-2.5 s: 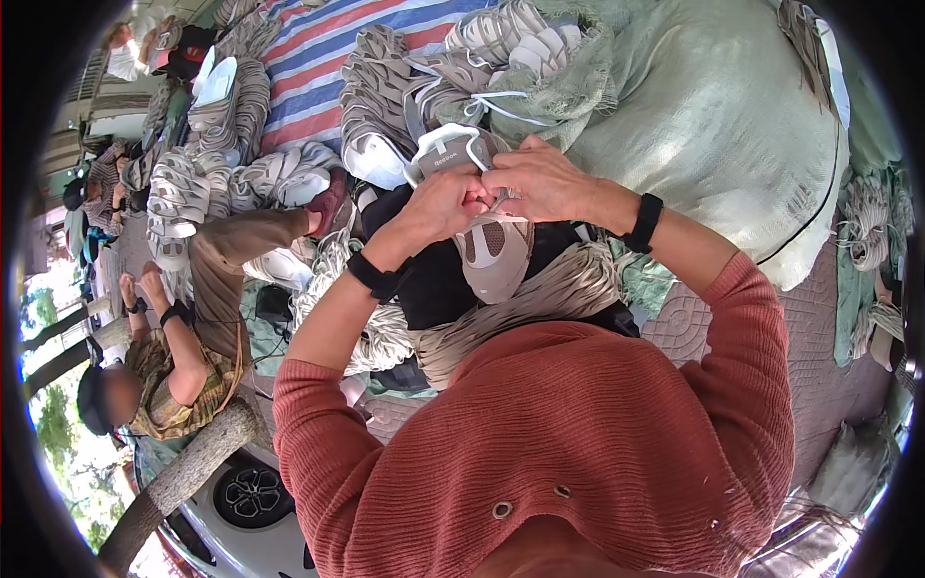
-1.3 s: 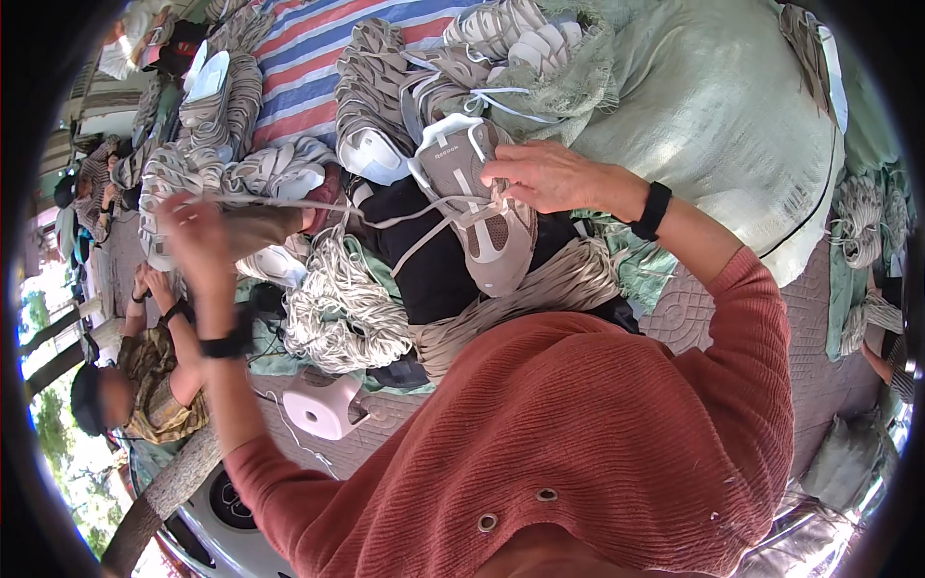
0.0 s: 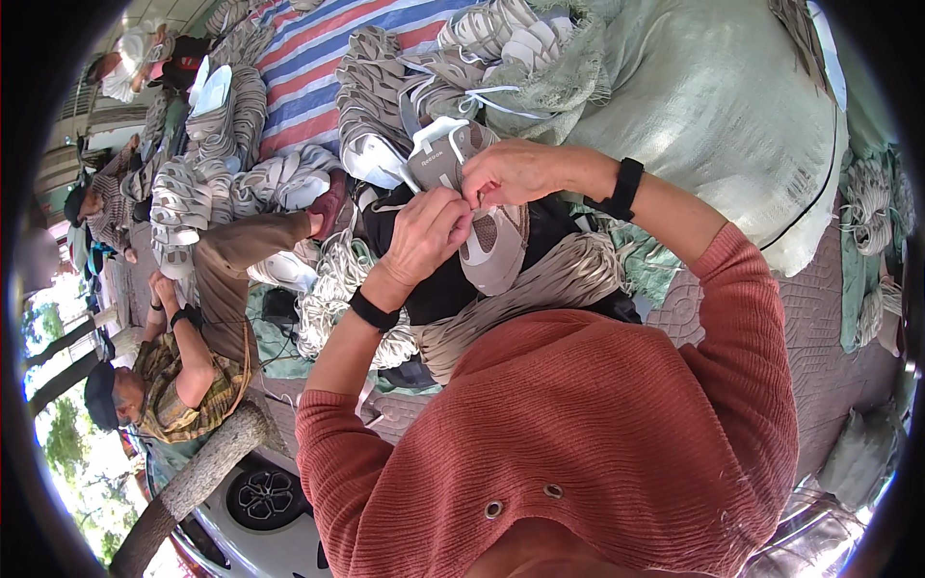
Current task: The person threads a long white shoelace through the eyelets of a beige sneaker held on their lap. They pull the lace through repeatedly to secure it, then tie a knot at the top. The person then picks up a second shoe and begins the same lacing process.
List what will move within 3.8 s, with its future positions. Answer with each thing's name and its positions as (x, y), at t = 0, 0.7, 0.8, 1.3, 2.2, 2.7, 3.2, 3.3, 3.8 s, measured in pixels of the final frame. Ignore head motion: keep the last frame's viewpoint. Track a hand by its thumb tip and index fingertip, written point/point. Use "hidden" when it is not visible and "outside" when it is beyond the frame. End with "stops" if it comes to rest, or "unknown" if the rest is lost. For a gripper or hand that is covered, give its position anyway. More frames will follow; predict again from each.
long off-white shoelace: (465, 207) (441, 216) (443, 192) (369, 204) (299, 192) hidden hidden hidden (127, 150)
left hand: (464, 215)/(464, 210) (404, 177)/(398, 173) (401, 181)/(388, 190) (213, 241)/(219, 255) (182, 261)/(181, 259) unknown
right hand: (489, 202)/(479, 202) (514, 201)/(511, 194) (497, 182)/(494, 174) (480, 196)/(480, 187) (237, 168)/(256, 169) unknown

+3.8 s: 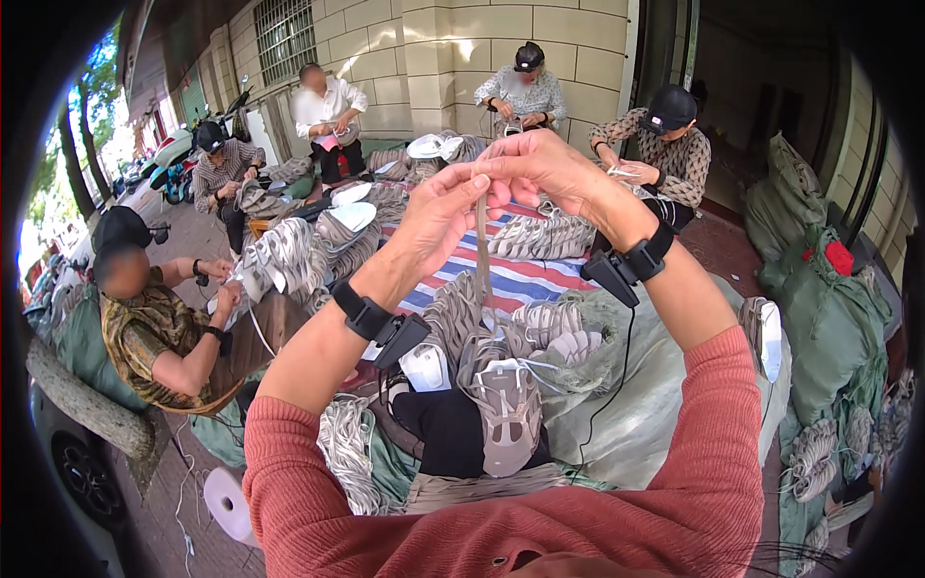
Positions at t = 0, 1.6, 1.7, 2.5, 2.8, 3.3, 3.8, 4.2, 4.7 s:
long off-white shoelace: (481, 246) (458, 333) (459, 333) (487, 403) (507, 415) (510, 420) (485, 417) stops
left hand: (481, 178)/(491, 172) (428, 228)/(437, 241) (427, 232)/(434, 244) (263, 355)/(262, 364) (216, 433)/(221, 435) (446, 413)/(451, 411) (472, 406)/(478, 403) (474, 405)/(475, 405) (483, 412)/(483, 410)
right hand: (485, 162)/(480, 175) (571, 292)/(567, 286) (552, 328)/(548, 320) (667, 296)/(660, 294) (748, 354)/(742, 350) (728, 370)/(725, 370) (486, 399)/(482, 412) (488, 405)/(490, 414) (487, 405)/(492, 417)

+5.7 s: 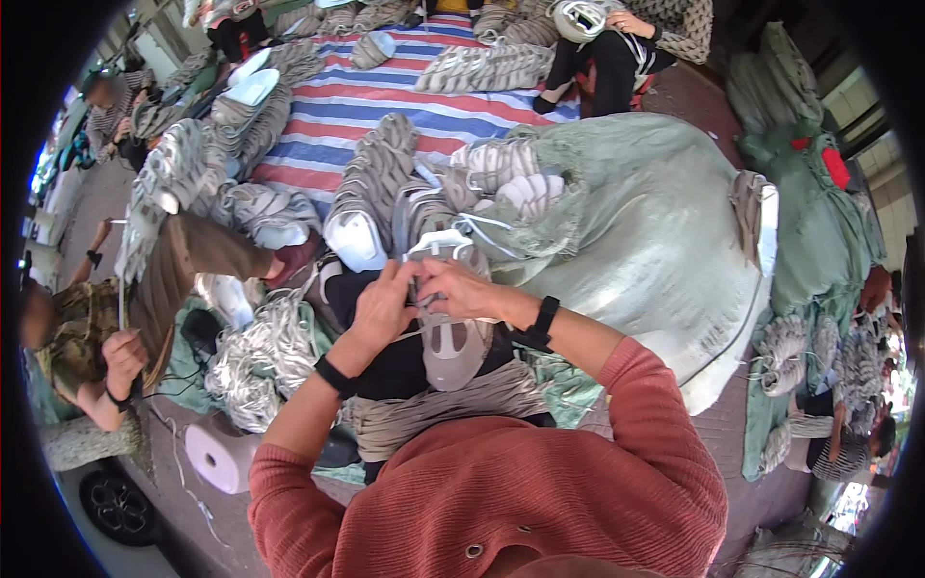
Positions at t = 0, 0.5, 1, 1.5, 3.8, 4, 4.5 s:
long off-white shoelace: (437, 319) (422, 325) (429, 323) (456, 282) (451, 292) (454, 294) (417, 298)
left hand: (414, 310)/(414, 278) (422, 325)/(408, 307) (417, 320)/(408, 307) (416, 311)/(408, 285) (426, 293)/(422, 286) (438, 292)/(431, 288) (304, 257)/(321, 256)
right hand: (433, 310)/(424, 302) (428, 313)/(420, 309) (428, 311)/(421, 304) (609, 143)/(597, 132) (467, 255)/(476, 257) (471, 255)/(476, 262) (476, 315)/(481, 323)

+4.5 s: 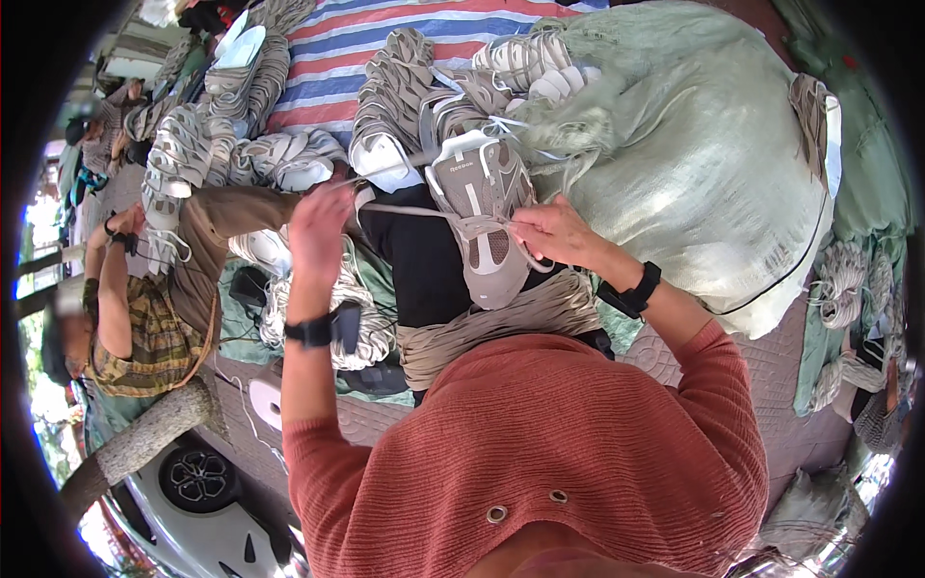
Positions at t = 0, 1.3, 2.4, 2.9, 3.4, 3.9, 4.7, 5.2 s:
long off-white shoelace: (448, 215) (492, 221) (345, 216) (407, 203) (450, 217) (455, 217) (463, 213) (411, 200)
left hand: (317, 198)/(335, 192) (469, 218)/(472, 205) (49, 264)/(51, 278) (145, 212)/(156, 195) (470, 282)/(486, 247) (490, 287)/(502, 251) (436, 192)/(433, 187) (291, 201)/(310, 210)
right hand: (516, 227)/(523, 234) (498, 221)/(494, 185) (512, 204)/(508, 195) (501, 217)/(501, 206) (499, 232)/(498, 228) (503, 204)/(496, 198) (508, 212)/(508, 207) (462, 249)/(460, 238)

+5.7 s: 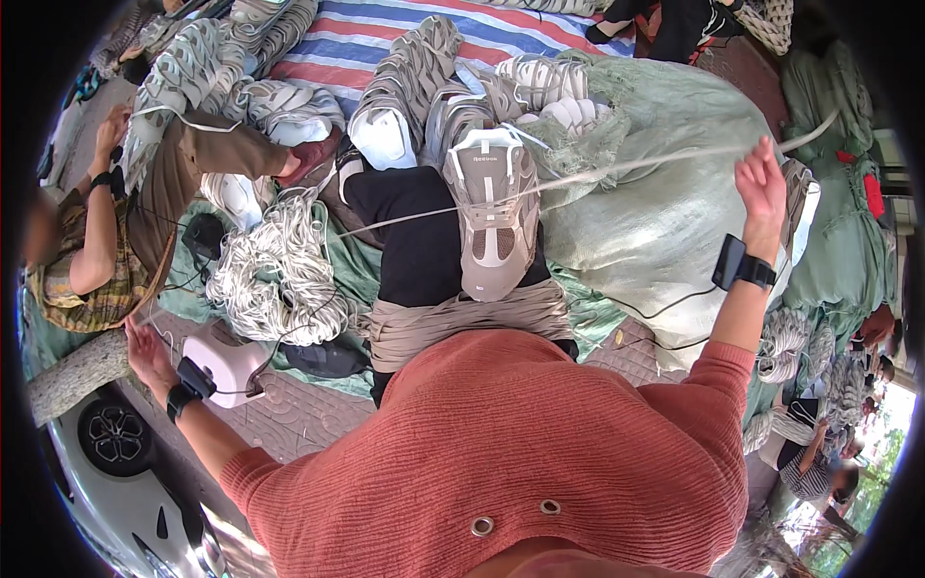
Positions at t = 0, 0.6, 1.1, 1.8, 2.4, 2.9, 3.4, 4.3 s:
beige sneaker upper: (493, 212) (493, 212) (502, 214) (507, 213) (504, 205) (510, 209) (510, 211) (518, 211)
long off-white shoelace: (494, 204) (522, 209) (486, 203) (503, 207) (530, 195) (519, 203) (457, 195) (509, 219)
left hand: (138, 314)/(137, 301) (447, 196)/(450, 189) (468, 201)/(466, 196) (466, 231)/(463, 211) (464, 195)/(477, 192) (494, 198)/(493, 186) (316, 157)/(327, 167) (490, 208)/(493, 203)
right hand: (778, 153)/(773, 144) (770, 219)/(767, 209) (494, 192)/(486, 191) (499, 187)/(493, 185) (816, 178)/(815, 164) (559, 165)/(552, 169) (517, 230)/(522, 239) (522, 180)/(515, 174)

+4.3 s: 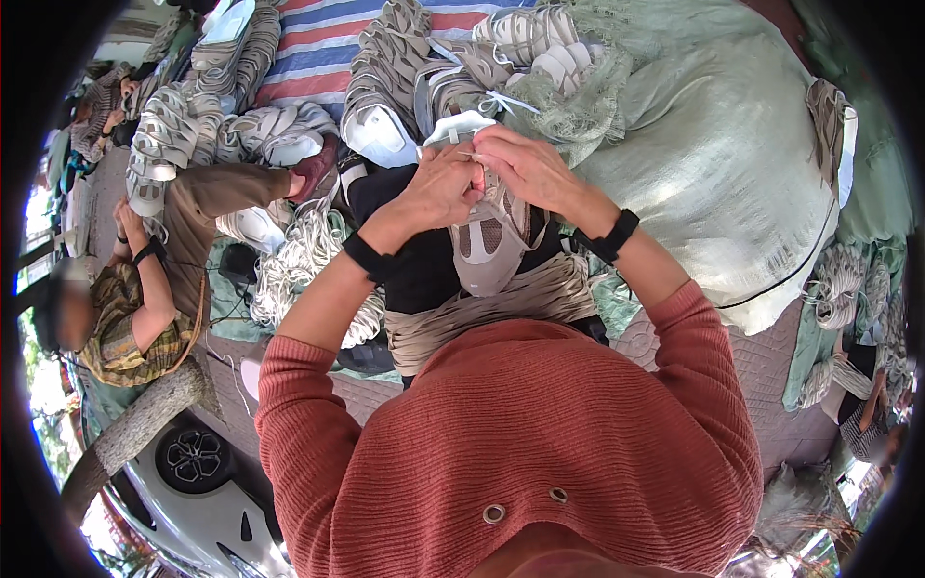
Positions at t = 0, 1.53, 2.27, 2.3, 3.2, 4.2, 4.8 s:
long off-white shoelace: (491, 205) (494, 211) (459, 173) (457, 172) (351, 186) (505, 174) (462, 191)
left hand: (470, 197)/(473, 191) (474, 191)/(482, 176) (377, 136)/(382, 131) (323, 131)/(322, 123) (86, 242)/(85, 258) (411, 188)/(411, 186) (434, 195)/(431, 192)
right hand: (491, 162)/(482, 156) (500, 187)/(501, 199) (497, 185)/(493, 163) (498, 183)/(495, 163) (458, 206)/(450, 196) (780, 164)/(774, 157) (464, 160)/(458, 160)

